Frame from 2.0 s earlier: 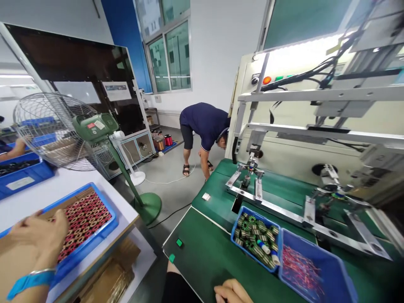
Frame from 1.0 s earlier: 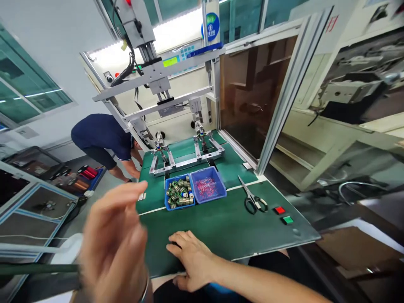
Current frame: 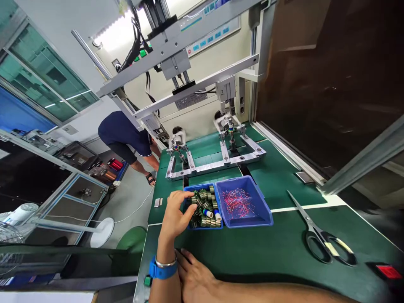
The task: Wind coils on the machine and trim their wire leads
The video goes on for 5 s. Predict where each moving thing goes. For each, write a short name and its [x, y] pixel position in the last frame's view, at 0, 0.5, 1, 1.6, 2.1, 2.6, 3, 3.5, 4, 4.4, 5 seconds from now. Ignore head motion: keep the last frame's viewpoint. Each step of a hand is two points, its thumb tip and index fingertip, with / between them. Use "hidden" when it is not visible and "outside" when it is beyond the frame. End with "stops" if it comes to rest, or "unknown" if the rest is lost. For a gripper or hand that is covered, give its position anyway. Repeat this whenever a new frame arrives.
green motor core: [191, 200] [188, 194] [189, 203] [180, 201] [185, 201] [195, 206] [189, 203] stops
left hand: [193, 204]/[194, 196] [190, 195]/[188, 187] [193, 205]/[194, 198] [186, 201]/[181, 198] [190, 200]/[189, 195] [201, 207]/[200, 201] [193, 205]/[194, 200] [195, 206]/[197, 199] [196, 207]/[197, 200] [195, 205]/[195, 196] [196, 208]/[197, 191]
right hand: [179, 286]/[161, 272] [180, 284]/[160, 277] [180, 287]/[160, 275] [180, 285]/[163, 269] [182, 295]/[162, 276] outside/[164, 280] [180, 292]/[163, 272] outside/[163, 272] [180, 287]/[164, 274] outside/[166, 275] [180, 290]/[161, 272]

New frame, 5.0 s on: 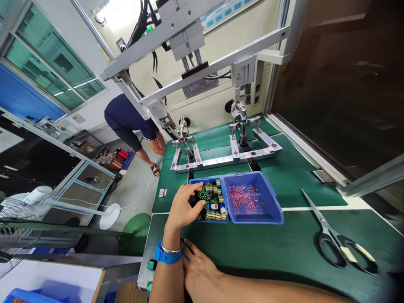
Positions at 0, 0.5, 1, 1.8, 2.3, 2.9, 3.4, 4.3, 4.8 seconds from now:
green motor core: [196, 198] [195, 198] [193, 198] [195, 196] [196, 196] [197, 197] [204, 199] [195, 195] [192, 194]
left hand: [201, 201]/[203, 184] [202, 201]/[203, 187] [200, 199]/[203, 189] [198, 196]/[200, 190] [200, 199]/[203, 191] [201, 196]/[205, 194] [211, 197]/[214, 192] [202, 193]/[200, 185] [196, 194]/[198, 185]
right hand: [182, 276]/[164, 259] [181, 286]/[166, 262] [181, 298]/[167, 263] outside/[168, 262] outside/[168, 260] outside/[173, 263] outside/[165, 266] [183, 276]/[163, 271] [177, 278]/[157, 273]

